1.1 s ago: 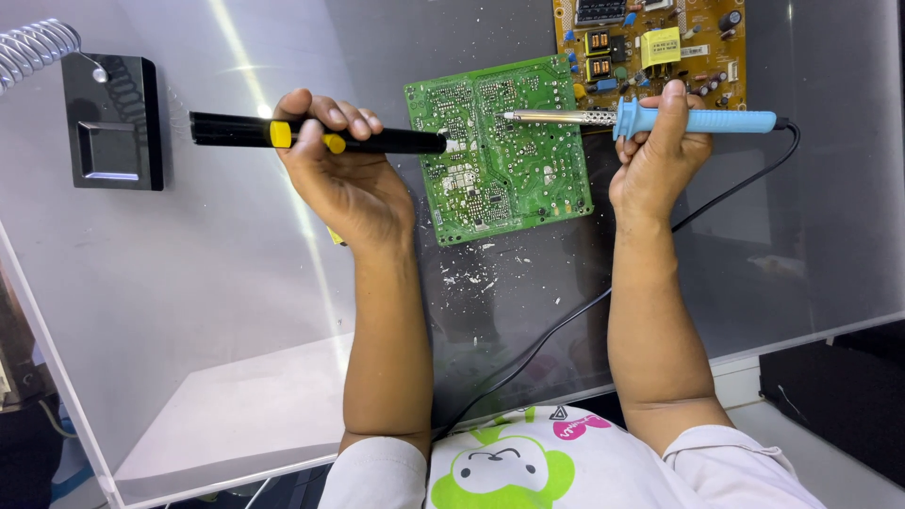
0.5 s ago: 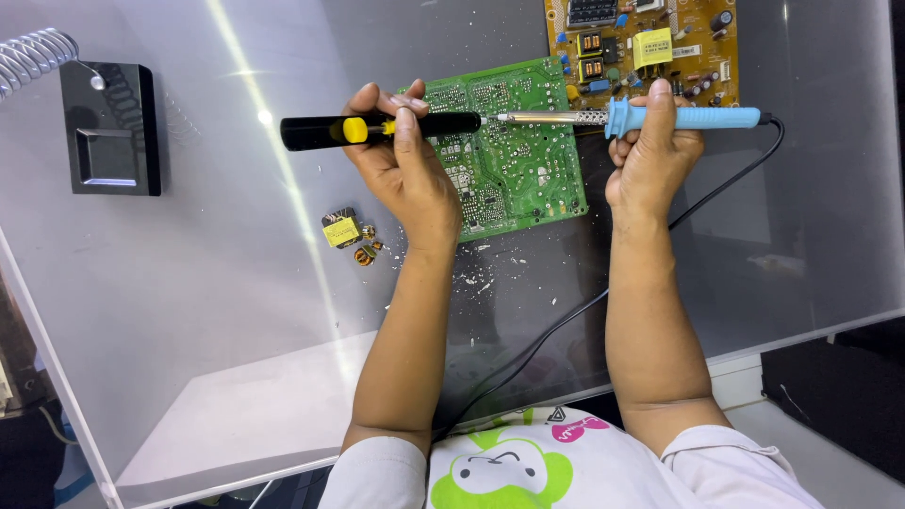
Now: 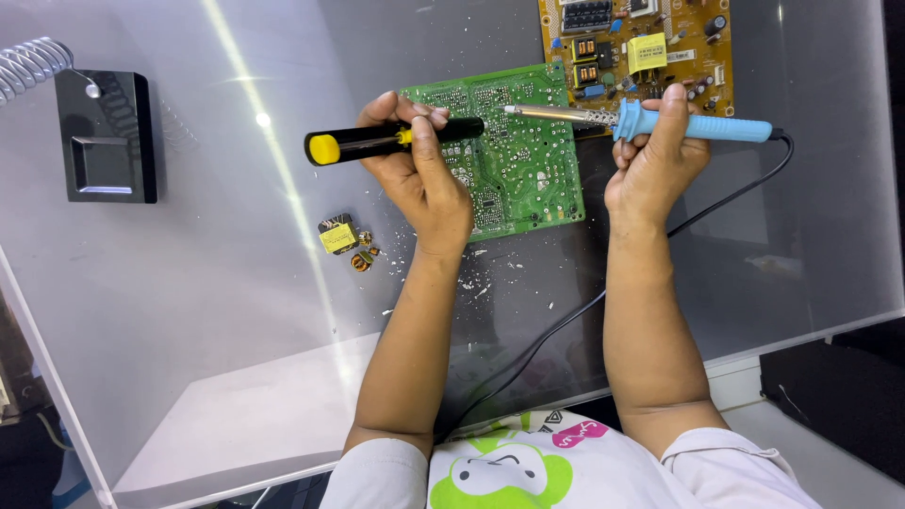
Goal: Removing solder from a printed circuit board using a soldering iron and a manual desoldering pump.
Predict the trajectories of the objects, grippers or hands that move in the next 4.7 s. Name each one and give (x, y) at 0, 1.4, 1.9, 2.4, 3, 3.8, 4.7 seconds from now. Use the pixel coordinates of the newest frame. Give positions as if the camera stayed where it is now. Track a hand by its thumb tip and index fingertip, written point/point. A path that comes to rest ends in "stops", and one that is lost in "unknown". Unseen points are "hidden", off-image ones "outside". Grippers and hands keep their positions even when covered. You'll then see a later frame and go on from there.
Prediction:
black and yellow desoldering pump: (399, 137) (360, 174) (305, 132) (341, 132) (348, 136) (357, 138) (371, 139)
blue-handled soldering iron: (639, 122) (624, 133) (605, 142) (615, 141) stops
left hand: (418, 126)/(391, 102) (297, 145)/(301, 121) (312, 119)/(275, 85) (360, 117)/(314, 75) (368, 123)/(327, 78) (380, 126)/(336, 81) (398, 129)/(354, 81)
right hand: (675, 92)/(647, 116) (665, 94)/(632, 126) (632, 101)/(606, 132) (647, 101)/(618, 135) (644, 101)/(616, 137) (622, 98)/(611, 126) (619, 111)/(612, 127)

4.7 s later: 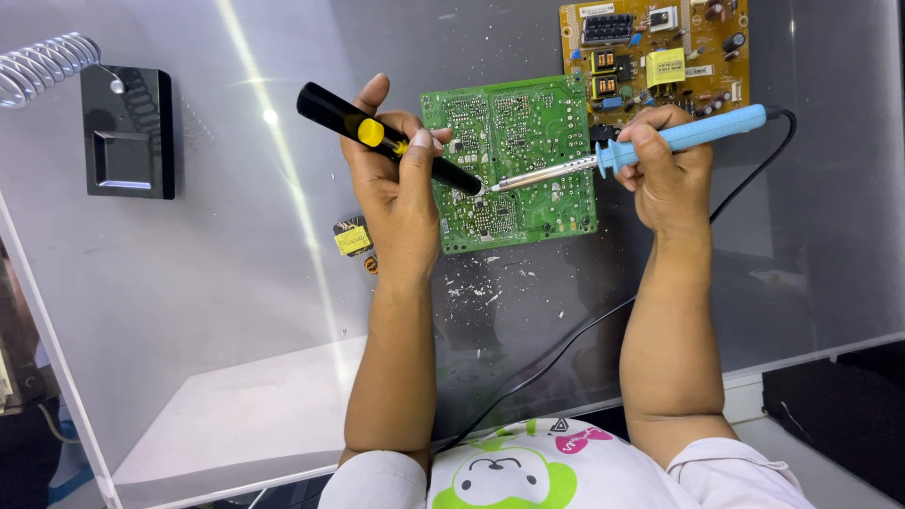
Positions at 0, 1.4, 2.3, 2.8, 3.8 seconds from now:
black and yellow desoldering pump: (393, 144) (317, 192) (350, 186) (352, 189) (358, 195)
left hand: (420, 135)/(378, 87) (291, 181)/(277, 134) (297, 184)/(345, 151) (290, 196)/(350, 158) (282, 202)/(354, 171)
right hand: (637, 124)/(629, 140) (650, 114)/(631, 143) (655, 110)/(626, 142) (636, 129)/(626, 156) (631, 142)/(624, 152)

